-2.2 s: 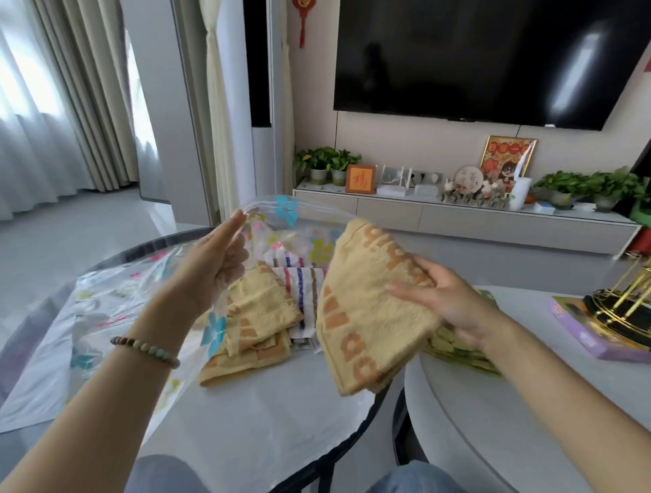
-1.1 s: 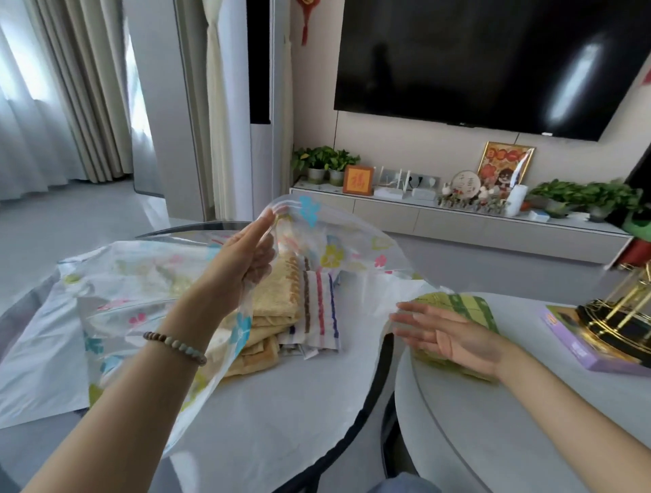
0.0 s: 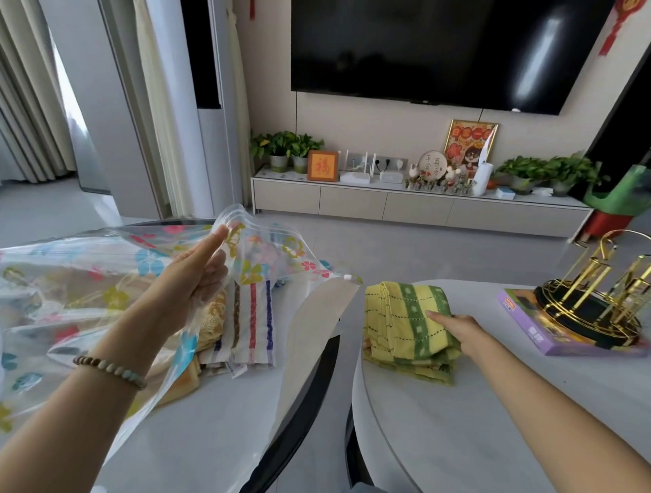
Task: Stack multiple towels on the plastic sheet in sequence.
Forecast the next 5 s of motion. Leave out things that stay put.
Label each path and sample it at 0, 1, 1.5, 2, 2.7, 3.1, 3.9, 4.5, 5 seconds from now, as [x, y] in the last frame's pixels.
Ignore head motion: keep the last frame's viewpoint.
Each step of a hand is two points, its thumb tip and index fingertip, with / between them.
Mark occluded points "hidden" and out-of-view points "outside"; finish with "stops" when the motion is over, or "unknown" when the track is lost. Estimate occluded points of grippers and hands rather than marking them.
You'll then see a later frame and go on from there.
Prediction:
clear floral plastic bag: [168, 305] [44, 332] [18, 338] [37, 335] [114, 336] [149, 322] [167, 315] [107, 318] outside
green and yellow checked towel: [409, 323] [80, 450] [21, 384] [70, 356] hidden hidden [97, 297] stops
beige towel with orange lettering: hidden [394, 331] [394, 331] [394, 331] [394, 331] [404, 327] [402, 323] [367, 292] [85, 391]
left hand: [227, 228]/[208, 267] outside/[37, 215] outside/[8, 199] outside/[34, 214] [163, 228]/[155, 265] [201, 234]/[184, 267] [181, 236]/[179, 254] [80, 207]/[84, 238] outside
right hand: [419, 311]/[432, 322] [190, 349]/[177, 313] [70, 385]/[91, 329] [67, 383]/[75, 352] [423, 329]/[447, 317] [418, 335]/[423, 340] [402, 327]/[425, 323] [377, 276]/[370, 264] [67, 374]/[81, 331]

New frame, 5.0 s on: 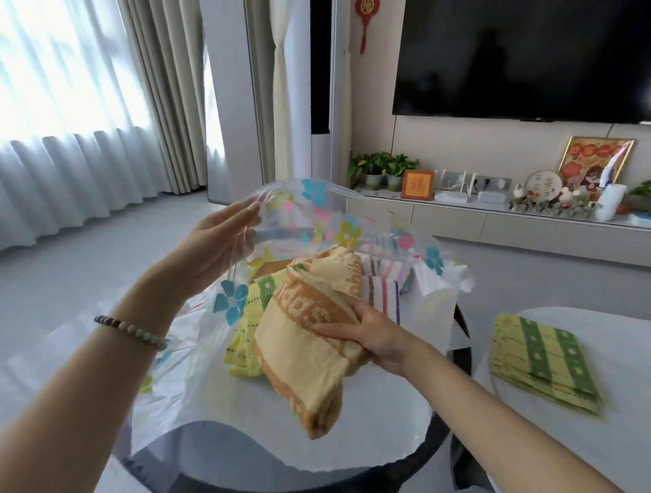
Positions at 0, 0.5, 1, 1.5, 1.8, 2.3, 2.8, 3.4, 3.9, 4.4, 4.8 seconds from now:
clear floral plastic bag: [295, 295] [292, 303] [303, 300] [330, 305] [349, 305] [356, 302] [345, 310] [300, 309] [261, 316] [256, 307] [257, 323]
beige towel with orange lettering: [305, 346] [276, 319] [284, 313] [262, 299] stops
green and yellow checked towel: [545, 361] [545, 361] [545, 361] [545, 361] [542, 356] [535, 358] [550, 329] [367, 374] [217, 343] [228, 333] [214, 321]
left hand: [258, 209]/[276, 201] [257, 213]/[271, 226] [267, 219]/[277, 227] [376, 230]/[383, 236] [406, 242]/[408, 252] [421, 253]/[416, 262] [398, 248]/[400, 259] [250, 206]/[272, 213] [195, 206]/[222, 202] [209, 234]/[232, 229] [203, 279]/[210, 312]
right hand: [316, 327]/[312, 300] [275, 377]/[259, 352] [296, 358]/[278, 329] [542, 356]/[546, 365] [562, 364]/[586, 359] [545, 352]/[572, 384] [559, 312]/[549, 309] [379, 341]/[367, 321] [234, 320]/[238, 283] [241, 354]/[229, 323] [248, 403]/[228, 376]

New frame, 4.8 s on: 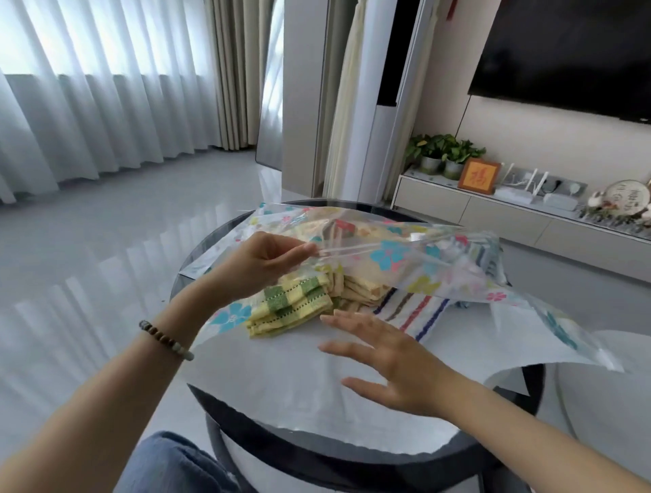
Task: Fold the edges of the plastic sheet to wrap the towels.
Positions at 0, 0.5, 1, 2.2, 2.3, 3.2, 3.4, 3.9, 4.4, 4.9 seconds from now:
clear floral plastic bag: [361, 295] [356, 314] [349, 308] [355, 316] [361, 321] [391, 320] [388, 319] [393, 320] [396, 320] [400, 324]
left hand: [317, 240]/[309, 274] [331, 329]/[309, 357] [428, 366]/[422, 330] [556, 424]/[522, 385] [568, 413]/[544, 396] [598, 462]/[604, 473] [585, 457]/[582, 470] [594, 451]/outside [596, 452]/[624, 477] [587, 451]/[613, 482]
right hand: [338, 373]/[317, 341] [407, 318]/[415, 287] [439, 366]/[436, 334] [538, 408]/[558, 377] [542, 420]/[546, 406] [581, 433]/[552, 428] [575, 433]/[553, 432] [579, 431]/[552, 425] [597, 446]/[569, 444] [593, 451]/[574, 465]

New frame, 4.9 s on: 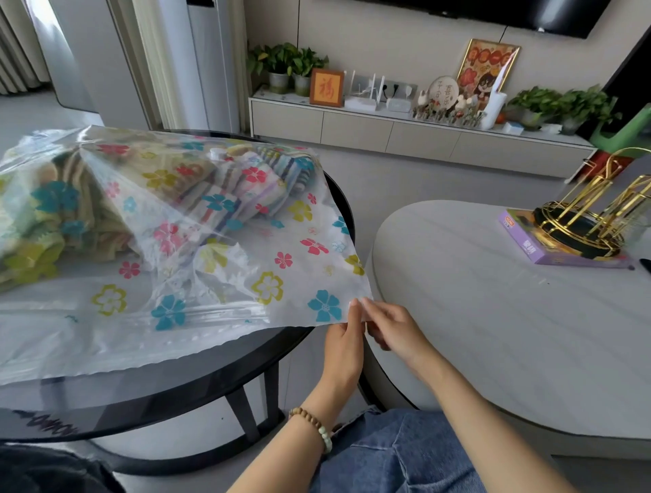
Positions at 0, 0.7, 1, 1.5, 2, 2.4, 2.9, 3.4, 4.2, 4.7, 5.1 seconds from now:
clear floral plastic bag: [168, 242] [163, 239] [151, 245] [142, 246] [138, 243] [134, 240] [123, 239] [108, 247] [79, 253] [28, 254] [14, 258]
left hand: [357, 298]/[376, 314] [313, 294]/[312, 327] [306, 291]/[306, 325] [254, 291]/[270, 299] [184, 294]/[176, 331] [172, 294]/[168, 331] [87, 309]/[83, 355] outside outside outside outside
right hand: [364, 297]/[351, 313] [356, 287]/[349, 303] [317, 289]/[315, 281] [265, 290]/[266, 286] [288, 280]/[284, 293] [204, 288]/[207, 284] [172, 285]/[172, 294] [126, 306]/[129, 315] outside outside outside

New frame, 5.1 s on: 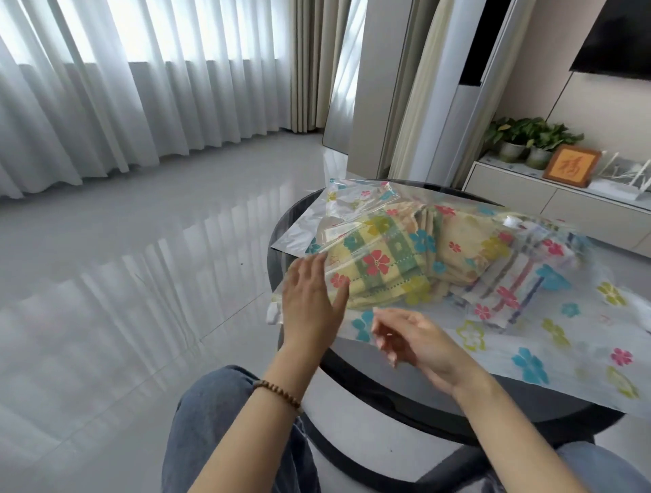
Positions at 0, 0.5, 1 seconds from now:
clear floral plastic bag: [458, 280] [458, 284] [435, 267]
left hand: [347, 277]/[322, 247] [435, 327]/[414, 288] [397, 290]/[378, 262]
right hand: [374, 305]/[374, 331] [457, 354]/[475, 320] [427, 326]/[443, 298]

